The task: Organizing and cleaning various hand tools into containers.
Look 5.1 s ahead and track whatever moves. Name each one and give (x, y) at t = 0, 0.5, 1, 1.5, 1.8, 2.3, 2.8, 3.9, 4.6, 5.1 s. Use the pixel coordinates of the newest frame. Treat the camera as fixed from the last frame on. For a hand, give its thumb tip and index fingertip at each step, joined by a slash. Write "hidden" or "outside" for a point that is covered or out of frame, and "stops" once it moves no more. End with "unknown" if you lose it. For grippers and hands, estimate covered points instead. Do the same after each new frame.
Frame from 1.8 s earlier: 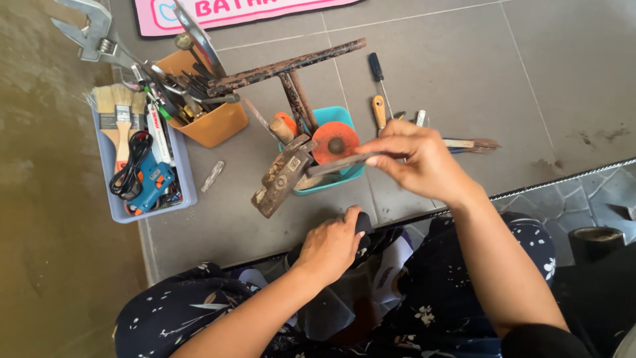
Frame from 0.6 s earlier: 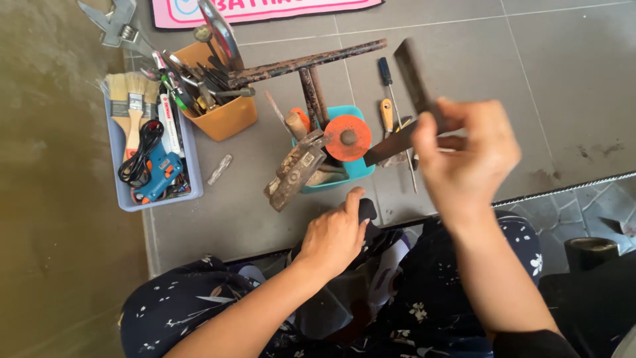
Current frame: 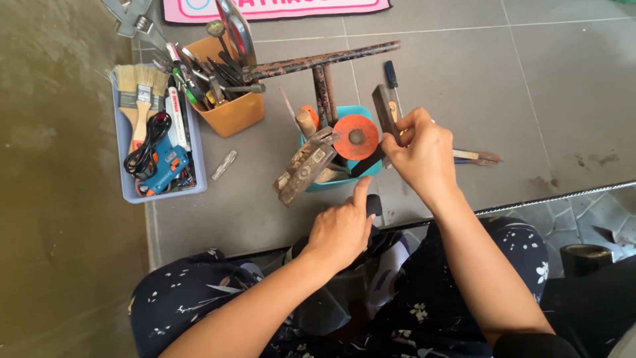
blue-handled snips and wooden-handled blade: (469, 157) (469, 157) (469, 157) (469, 157) (469, 157) (469, 157) (469, 157) (466, 153) (453, 106) (462, 92)
black patterned cloth: (372, 211) (367, 210) (366, 209) (371, 229) (372, 223) (373, 212) (378, 208) (379, 211) stops
left hand: (371, 218)/(360, 176) (367, 216)/(353, 172) (364, 218)/(353, 175) (354, 244)/(369, 195) (359, 244)/(372, 205) (369, 223)/(373, 196) (373, 216)/(378, 192) (374, 219)/(378, 195) (372, 220)/(375, 196) (372, 224)/(371, 205)
right hand: (388, 136)/(403, 128) (384, 127)/(389, 131) (381, 133)/(391, 129) (381, 142)/(396, 139) (379, 149)/(391, 148) (387, 124)/(389, 137) (454, 164)/(453, 145) (446, 142)/(445, 139) (459, 95)/(464, 80) (476, 86)/(477, 78)

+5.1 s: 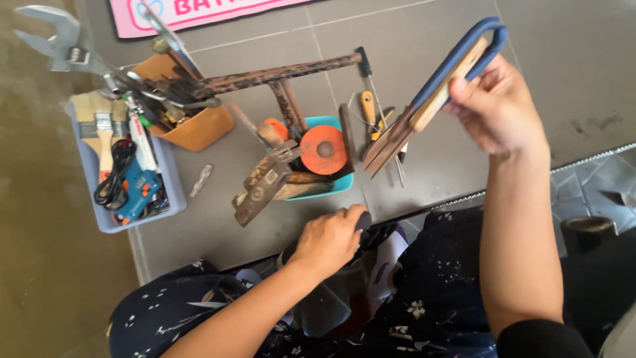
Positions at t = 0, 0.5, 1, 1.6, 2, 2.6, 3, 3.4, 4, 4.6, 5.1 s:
blue-handled snips and wooden-handled blade: (437, 97) (328, 155) (352, 130) (339, 182) (333, 179) (339, 182) (327, 182) stops
long blue-handled screwdriver: (379, 107) (379, 107) (379, 107) (379, 107) (379, 107) (379, 107) (379, 107) (379, 107) (375, 94) (402, 98) (460, 94)
black patterned cloth: (363, 223) (369, 232) (368, 234) (370, 236) (370, 236) (369, 237) (369, 236) (364, 233) (364, 225) (360, 215) (376, 233)
left hand: (360, 233)/(357, 213) (363, 244)/(362, 224) (362, 244)/(361, 226) (362, 246)/(361, 230) (359, 247)/(360, 229) (361, 246)/(361, 229) (361, 246)/(361, 229) (359, 242)/(357, 225) (359, 235)/(358, 217) (348, 201)/(350, 187) (375, 219)/(370, 213)
right hand: (456, 85)/(457, 74) (338, 163)/(335, 130) (363, 132)/(381, 104) (358, 199)/(357, 176) (348, 192)/(344, 169) (342, 191)/(340, 177) (352, 167)/(342, 149) (423, 106)/(421, 96) (379, 103)/(381, 101) (395, 125)/(394, 124) (450, 108)/(451, 100)

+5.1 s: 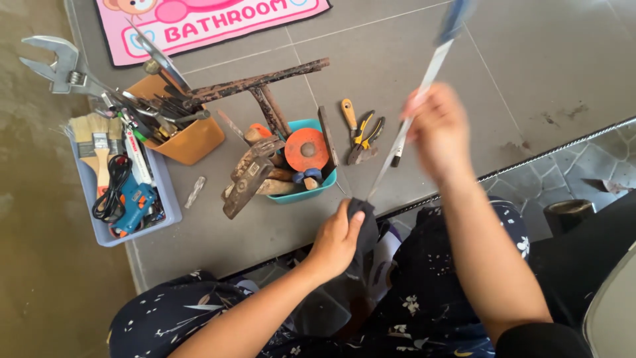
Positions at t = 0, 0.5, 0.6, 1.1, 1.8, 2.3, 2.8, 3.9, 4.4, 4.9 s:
long blue-handled screwdriver: (422, 89) (418, 43) (382, 38) (310, 98) (328, 101) stops
thin white wire: (343, 187) (343, 187) (343, 187) (343, 187) (343, 187) (348, 149) (359, 209) (324, 244) (345, 250) (342, 234)
black patterned cloth: (362, 227) (359, 267) (363, 275) (362, 278) (331, 247) (336, 245) (336, 251) (321, 253) (322, 255) (330, 263)
left hand: (359, 213)/(355, 208) (358, 256)/(349, 245) (360, 260)/(351, 249) (354, 264)/(347, 253) (340, 267)/(333, 258) (331, 243)/(326, 230) (342, 202)/(346, 184) (282, 195)/(310, 184) (301, 192)/(326, 202) (334, 215)/(343, 235)
right hand: (414, 103)/(415, 96) (380, 66)/(386, 67) (349, 68)/(353, 72) (310, 89)/(317, 77) (351, 175)/(361, 169) (377, 155)/(373, 148) (403, 175)/(395, 172) (377, 210)/(353, 210) (383, 192)/(374, 187) (347, 197)/(350, 180)

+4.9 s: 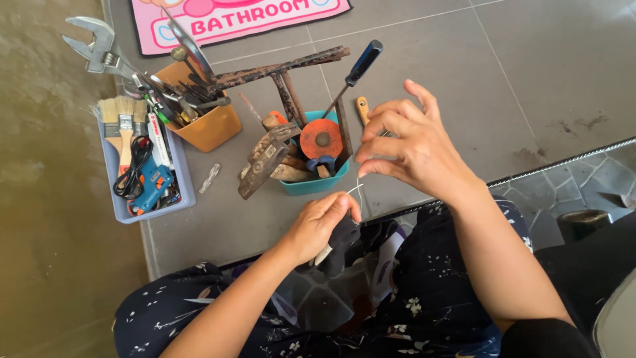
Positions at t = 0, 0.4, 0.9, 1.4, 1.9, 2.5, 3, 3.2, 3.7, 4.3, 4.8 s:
thin white wire: (358, 187) (342, 167) (322, 162) (336, 152) (322, 157) (323, 178) (319, 197) (323, 189) (325, 179) (324, 166) (329, 166)
black patterned cloth: (340, 244) (336, 237) (330, 239) (336, 237) (331, 241) (330, 239) (319, 239) (317, 239) (325, 242) (326, 235) (328, 235)
left hand: (347, 197)/(354, 218) (325, 183)/(348, 198) (330, 184)/(343, 199) (326, 186)/(335, 200) (326, 183)/(334, 198) (324, 184)/(337, 187) (325, 181)/(349, 182) (320, 181)/(348, 176) (333, 186)/(347, 167) (334, 182)/(341, 153) (343, 189)/(345, 153)
right hand: (360, 178)/(364, 162) (350, 159)/(350, 139) (338, 183)/(322, 164) (339, 171)/(332, 155) (333, 181)/(315, 159) (346, 183)/(318, 158) (350, 176)/(326, 168) (350, 171)/(325, 161) (344, 151)/(328, 146) (331, 149)/(322, 141) (336, 151)/(327, 142)

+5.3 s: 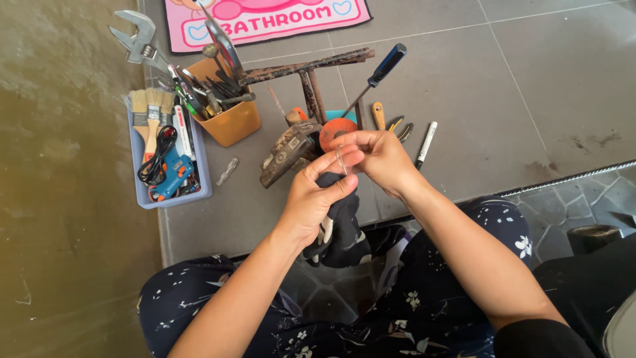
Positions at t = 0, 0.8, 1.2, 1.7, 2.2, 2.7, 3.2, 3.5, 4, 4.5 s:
thin white wire: (342, 162) (363, 162) (346, 161) (347, 163) (344, 164) (316, 158) (324, 153) (336, 156) (336, 178) (334, 169)
black patterned cloth: (340, 229) (335, 236) (338, 229) (340, 226) (340, 226) (329, 218) (333, 218) (336, 220) (328, 225) (325, 222)
left hand: (356, 180)/(354, 149) (337, 182)/(350, 174) (342, 172)/(348, 171) (343, 170)/(352, 170) (341, 171)/(344, 173) (291, 153)/(300, 157) (303, 153)/(312, 156) (316, 153)/(327, 161) (320, 165)/(330, 186) (306, 156)/(320, 171)
right hand: (346, 156)/(334, 144) (370, 140)/(359, 133) (357, 168)/(349, 144) (353, 166)/(348, 149) (348, 163)/(356, 147) (362, 168)/(341, 154) (351, 175)/(333, 173) (355, 167)/(351, 180) (356, 172)/(355, 191) (357, 157)/(348, 178)

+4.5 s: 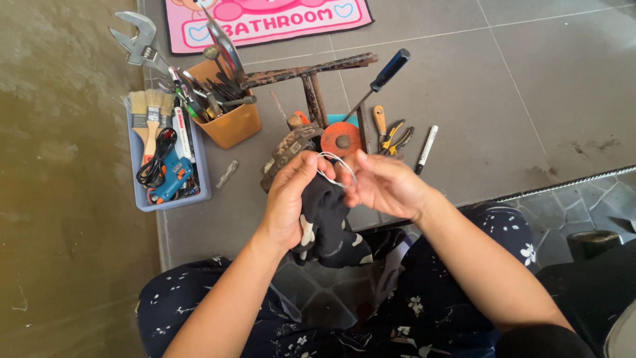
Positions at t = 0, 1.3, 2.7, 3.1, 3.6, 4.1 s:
yellow and black pliers: (393, 140) (393, 140) (393, 140) (393, 140) (400, 138) (407, 99)
black patterned cloth: (328, 224) (329, 220) (332, 222) (369, 228) (368, 232) (362, 231)
left hand: (310, 157)/(323, 172) (369, 240)/(360, 234) (366, 242)/(359, 234) (364, 225)/(356, 218) (361, 222)/(354, 216) (353, 229)/(346, 221)
right hand: (360, 158)/(351, 180) (367, 148)/(361, 140) (419, 122)/(414, 117) (392, 130)/(417, 130) (393, 141)/(419, 127) (437, 113)/(454, 104)

